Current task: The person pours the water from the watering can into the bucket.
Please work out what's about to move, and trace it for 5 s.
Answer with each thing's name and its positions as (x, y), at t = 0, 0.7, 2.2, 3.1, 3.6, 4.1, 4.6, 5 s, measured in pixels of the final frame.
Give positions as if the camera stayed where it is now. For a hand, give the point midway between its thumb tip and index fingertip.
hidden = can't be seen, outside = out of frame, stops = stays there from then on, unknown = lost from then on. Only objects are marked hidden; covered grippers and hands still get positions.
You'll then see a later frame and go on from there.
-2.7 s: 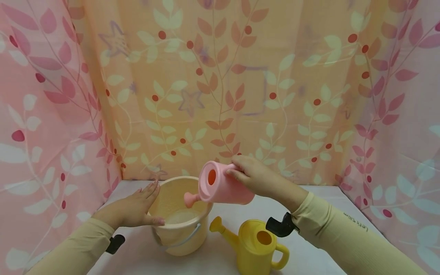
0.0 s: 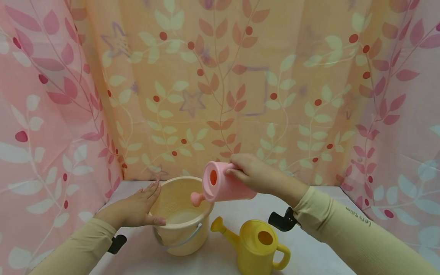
pink watering can: (228, 182) (226, 182) (220, 181) (220, 179) (220, 180) stops
right hand: (229, 175) (227, 175) (218, 172) (218, 170) (218, 169) (215, 172) stops

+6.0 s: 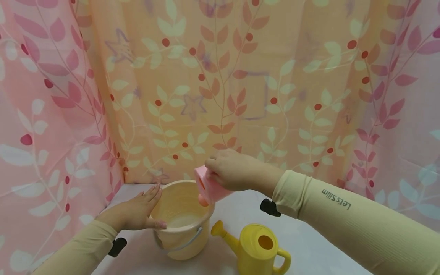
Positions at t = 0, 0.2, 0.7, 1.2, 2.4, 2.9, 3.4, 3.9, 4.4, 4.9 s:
pink watering can: (215, 183) (215, 184) (217, 184) (219, 183) (232, 177) (237, 182) (266, 188) (298, 214) (312, 230) (316, 234)
right hand: (211, 176) (212, 177) (213, 176) (215, 174) (233, 169) (244, 171) (285, 180) (320, 208) (334, 229) (341, 233)

